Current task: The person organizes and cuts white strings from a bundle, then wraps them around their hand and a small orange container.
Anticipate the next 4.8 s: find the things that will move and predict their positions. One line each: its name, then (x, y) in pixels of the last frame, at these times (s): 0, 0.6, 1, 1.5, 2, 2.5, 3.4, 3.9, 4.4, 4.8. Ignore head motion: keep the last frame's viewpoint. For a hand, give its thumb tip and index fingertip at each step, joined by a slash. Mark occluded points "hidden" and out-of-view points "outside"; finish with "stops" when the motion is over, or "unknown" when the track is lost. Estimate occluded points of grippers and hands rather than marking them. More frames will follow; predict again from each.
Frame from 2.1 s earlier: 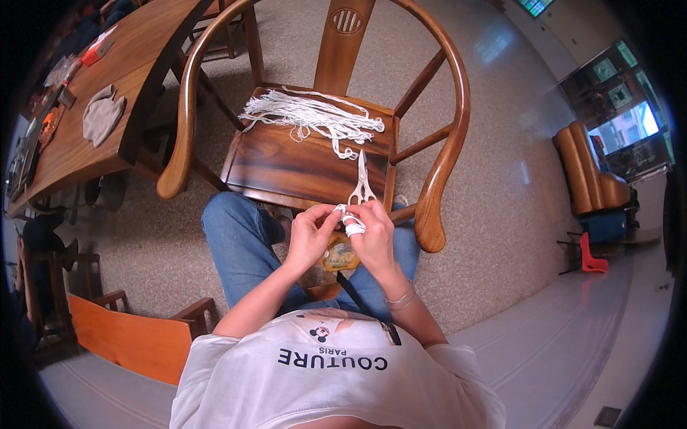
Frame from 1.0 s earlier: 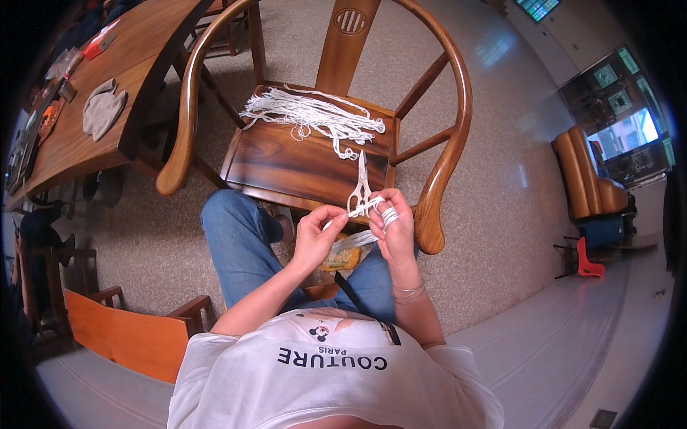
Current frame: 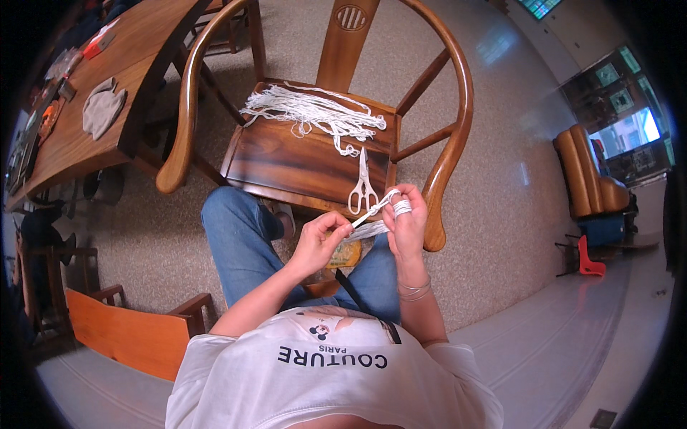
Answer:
small bundle of white strings: (399, 209) (397, 209) (401, 210) (396, 219) (386, 221) (394, 219) (387, 233) (391, 233) (397, 222) (402, 221)
left hand: (349, 227)/(348, 231) (353, 222)/(357, 226) (349, 225)/(350, 229) (352, 222)/(352, 215) (350, 226)/(347, 210) (353, 231)/(353, 222) (345, 231)/(345, 225) (337, 217)/(342, 217) (345, 227)/(342, 223) (343, 224)/(337, 227)
right hand: (392, 193)/(394, 191) (389, 194)/(389, 186) (392, 196)/(391, 190) (383, 207)/(378, 193) (375, 214)/(370, 210) (385, 210)/(381, 206) (372, 229)/(375, 222) (378, 227)/(376, 215) (385, 211)/(382, 206) (392, 210)/(390, 207)

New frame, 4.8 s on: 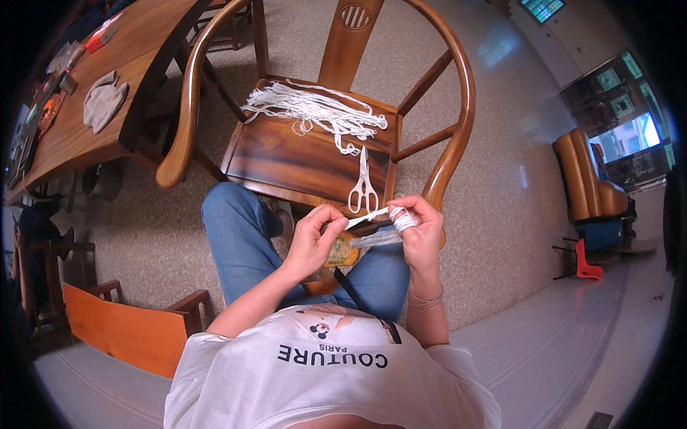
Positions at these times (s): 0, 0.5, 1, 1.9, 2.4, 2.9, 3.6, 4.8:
small bundle of white strings: (403, 220) (396, 221) (370, 238) (387, 217) (382, 218) (381, 218) (381, 221) (402, 210)
left hand: (344, 222)/(338, 225) (357, 223)/(361, 222) (342, 215)/(346, 219) (354, 228)/(358, 222) (360, 227)/(362, 217) (357, 225)/(357, 217) (358, 230)/(357, 222) (357, 246)/(350, 245)
right hand: (393, 209)/(391, 206) (387, 210)/(383, 195) (359, 233)/(359, 222) (380, 207)/(384, 204) (376, 209)/(382, 207) (376, 212)/(378, 205) (375, 212)/(378, 209) (398, 200)/(401, 198)

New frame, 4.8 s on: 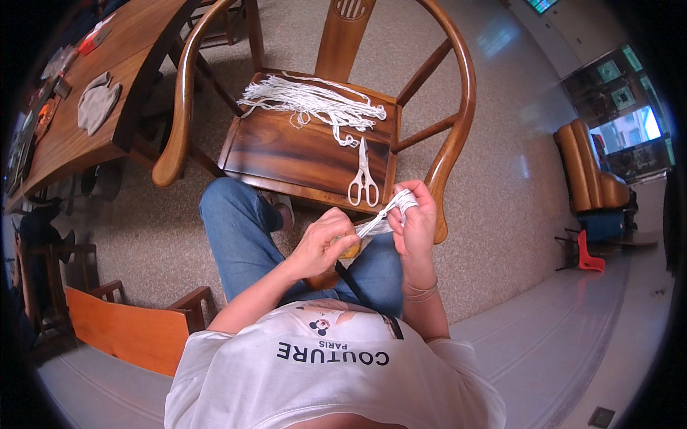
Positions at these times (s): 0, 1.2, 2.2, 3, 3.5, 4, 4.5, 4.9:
left hand: (357, 240)/(350, 239) (366, 224)/(364, 223) (363, 223)/(360, 218) (365, 233)/(360, 232) (360, 224)/(362, 223) (361, 229)/(361, 232) (354, 232)/(358, 214) (389, 204)/(391, 188)

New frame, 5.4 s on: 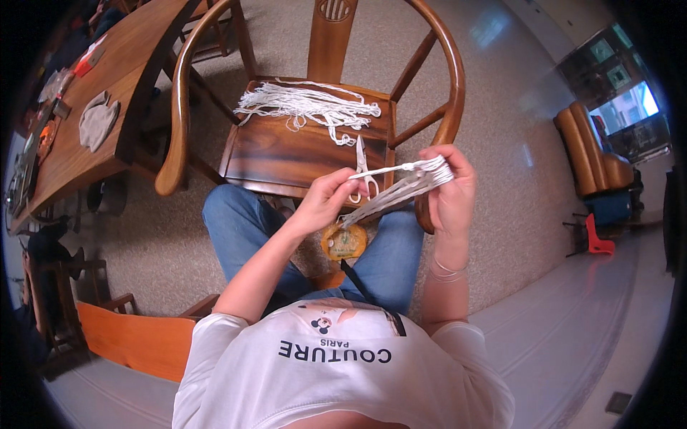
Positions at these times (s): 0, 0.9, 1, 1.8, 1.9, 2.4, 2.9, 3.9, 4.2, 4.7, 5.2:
small bundle of white strings: (419, 180) (367, 95) (357, 91) (348, 106) (354, 89) (336, 78) (312, 87) (327, 113) (343, 123) (340, 151) (332, 147)
knotted white string: (381, 171) (328, 118) (321, 118) (291, 105) (299, 107) (296, 108) (295, 123) (297, 151) (300, 153) (295, 150) (295, 150)
left hand: (357, 182)/(364, 188) (313, 198)/(320, 207) (313, 201)/(321, 206) (302, 129)/(306, 138) (299, 146)/(306, 157) (297, 189)/(306, 195) (308, 204)/(318, 210) (307, 207)/(313, 212) (307, 203)/(313, 209) (302, 201)/(308, 206) (302, 201)/(308, 206)
right hand: (428, 160)/(427, 152) (364, 25)/(351, 19) (353, 27)/(340, 23) (308, 38)/(291, 39) (328, 20)/(310, 19) (316, 9)/(303, 6) (289, 27)/(280, 27) (306, 59)/(301, 52) (321, 72)/(320, 70) (330, 119)/(329, 114) (331, 160)/(332, 154)

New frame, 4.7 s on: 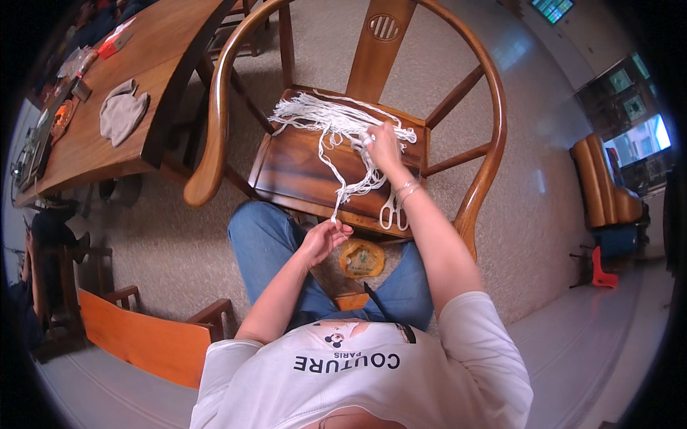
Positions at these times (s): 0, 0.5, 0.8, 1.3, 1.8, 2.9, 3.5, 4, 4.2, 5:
white scissors: (392, 204) (392, 204) (392, 204) (392, 204) (392, 204) (383, 252) (371, 260) (375, 252) (378, 249) (386, 246)
small bundle of white strings: (371, 172) (363, 166) (370, 167) (344, 168) stops
knotted white string: (332, 168) (331, 169) (334, 173) (338, 180) stops
left hand: (333, 222)/(339, 228) (333, 221)/(339, 227) (338, 224)/(344, 230) (345, 227)/(352, 231) (348, 226)/(354, 227) (338, 210)/(347, 210) (332, 205)/(341, 205) (339, 209)/(347, 212) (346, 215)/(350, 221) (350, 216)/(350, 228)
right hand: (369, 141)/(368, 135) (364, 182)/(366, 176) (332, 153)/(332, 148) (343, 219)/(347, 228) (349, 234)/(348, 236) (386, 272)/(374, 264) (381, 273)/(363, 273) (382, 263)/(363, 266) (385, 259)/(364, 263) (395, 254)/(372, 254)

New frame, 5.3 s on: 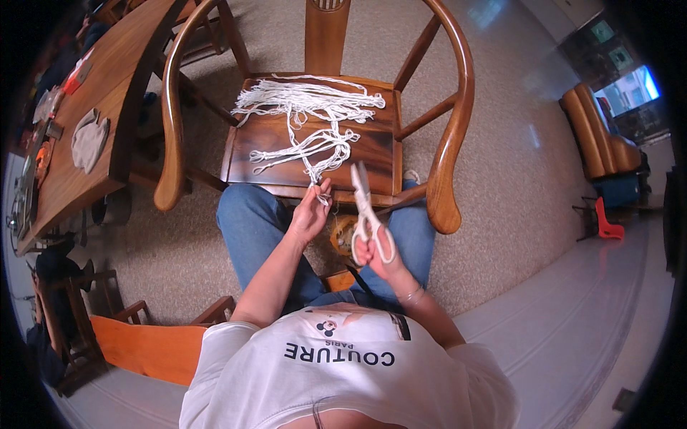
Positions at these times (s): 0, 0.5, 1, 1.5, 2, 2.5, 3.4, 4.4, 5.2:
white scissors: (365, 210) (339, 233) (345, 228) (347, 220) (349, 219) (359, 223) (346, 232) (348, 220) (382, 169)
left hand: (313, 186)/(317, 192) (306, 183)/(311, 184) (311, 186)/(316, 193) (325, 194)/(325, 202) (330, 194)/(332, 198) (312, 187)/(317, 190) (311, 186)/(317, 194) (324, 193)/(327, 201) (315, 193)/(326, 190)
right hand: (384, 224)/(357, 228) (358, 244)/(338, 256) (361, 237)/(340, 247) (362, 229)/(340, 237) (364, 227)/(343, 234) (377, 233)/(354, 241) (364, 240)/(343, 252) (361, 227)/(342, 236) (376, 187)/(388, 175)

